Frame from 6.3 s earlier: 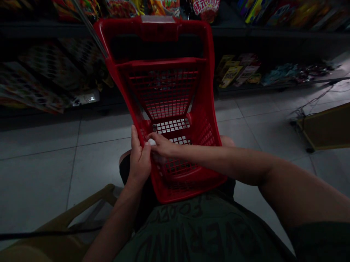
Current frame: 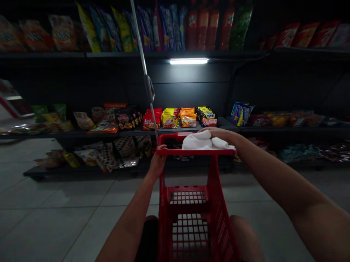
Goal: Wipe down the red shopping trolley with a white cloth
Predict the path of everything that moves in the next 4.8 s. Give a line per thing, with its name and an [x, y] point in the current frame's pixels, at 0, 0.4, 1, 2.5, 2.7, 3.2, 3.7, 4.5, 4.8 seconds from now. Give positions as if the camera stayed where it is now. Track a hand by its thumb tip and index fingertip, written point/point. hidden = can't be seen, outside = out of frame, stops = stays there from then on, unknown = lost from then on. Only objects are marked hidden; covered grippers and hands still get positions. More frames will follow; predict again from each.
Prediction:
white cloth: [203, 142] [233, 115] [220, 117] [222, 123] [229, 125] [204, 123] [206, 114] [178, 112] [196, 107]
red shopping trolley: [192, 198] [194, 183] [193, 186] [197, 166] [200, 166] [180, 164] [190, 161] stops
right hand: [203, 135]/[201, 134] [242, 129]/[235, 123] [220, 126]/[217, 128] [222, 132]/[223, 130] [227, 133]/[229, 131] [203, 130]/[204, 128] [201, 126]/[200, 123] [181, 123]/[175, 120] [189, 115]/[186, 111]

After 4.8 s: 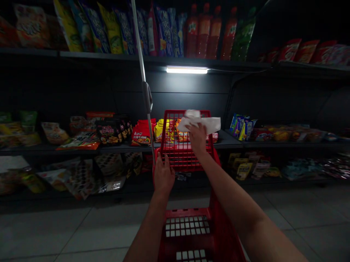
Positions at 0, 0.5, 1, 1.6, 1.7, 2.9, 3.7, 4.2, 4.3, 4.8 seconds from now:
white cloth: [198, 122] [200, 119] [200, 140] [197, 153] [188, 156] [189, 155] [226, 169] [208, 210] [201, 222] [195, 215]
red shopping trolley: [189, 198] [188, 199] [187, 201] [187, 203] [187, 203] [191, 208] [196, 239] outside outside outside
left hand: [170, 167]/[166, 154] [168, 168]/[166, 155] [165, 168]/[162, 154] [169, 175]/[171, 161] [170, 178]/[171, 164] [167, 186]/[173, 181] [176, 211]/[159, 212] outside outside outside
right hand: [190, 133]/[185, 127] [194, 132]/[188, 127] [196, 154]/[191, 150] [195, 165]/[189, 156] [185, 167]/[177, 160] [180, 168]/[173, 166] [223, 175]/[220, 170] [194, 233]/[186, 220] outside/[169, 239] [183, 230]/[171, 220]

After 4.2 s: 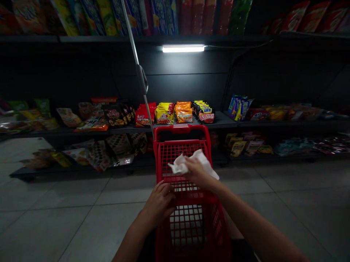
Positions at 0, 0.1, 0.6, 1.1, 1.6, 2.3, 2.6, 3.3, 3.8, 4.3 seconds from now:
white cloth: [194, 163] [189, 172] [187, 169] [180, 151] [190, 147] [187, 148] [192, 146] [192, 152] [184, 161] [181, 158]
red shopping trolley: [187, 195] [186, 196] [184, 195] [184, 194] [185, 192] [185, 190] [183, 187] [185, 191] [185, 189] [184, 182]
left hand: [174, 206]/[176, 200] [174, 206]/[179, 194] [172, 208]/[174, 199] [171, 205]/[173, 200] [173, 203]/[174, 198] [173, 203]/[174, 197] [171, 203]/[173, 197] [172, 202]/[173, 197] [173, 199]/[173, 194] [174, 193]/[174, 189]
right hand: [183, 175]/[178, 170] [175, 192]/[167, 181] [177, 178]/[169, 172] [161, 160]/[159, 151] [178, 151]/[175, 146] [169, 149]/[168, 147] [180, 150]/[178, 146] [186, 144]/[186, 143] [177, 152]/[177, 152] [179, 167]/[178, 164]

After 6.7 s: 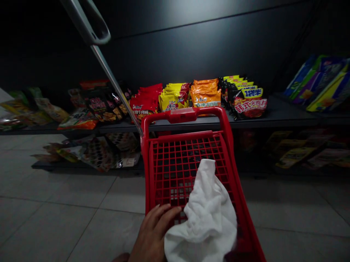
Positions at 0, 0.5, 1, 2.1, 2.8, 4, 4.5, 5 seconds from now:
white cloth: [203, 218] [203, 218] [203, 218] [203, 218] [216, 216] [230, 202] [221, 191] [216, 167]
red shopping trolley: [194, 204] [191, 255] [188, 255] [178, 226] [212, 231] [206, 227] [209, 230] [207, 227]
left hand: [169, 229]/[175, 210] outside/[181, 236] outside/[179, 234] [163, 245]/[174, 229] [189, 238]/[194, 232] [187, 244]/[184, 239] [188, 240]/[188, 237] [185, 240]/[186, 237]

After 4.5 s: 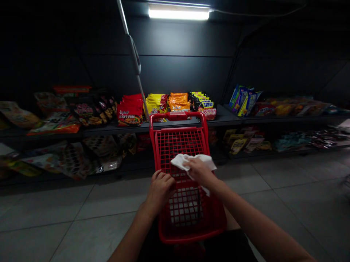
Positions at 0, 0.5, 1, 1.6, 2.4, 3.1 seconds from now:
white cloth: [193, 162] [190, 149] [186, 134] [179, 136] [192, 131] [194, 144]
right hand: [190, 169]/[184, 165] [185, 155]/[179, 151] [188, 138]/[183, 135] [179, 138]/[176, 137] [194, 134]/[193, 134] [197, 147]/[194, 143]

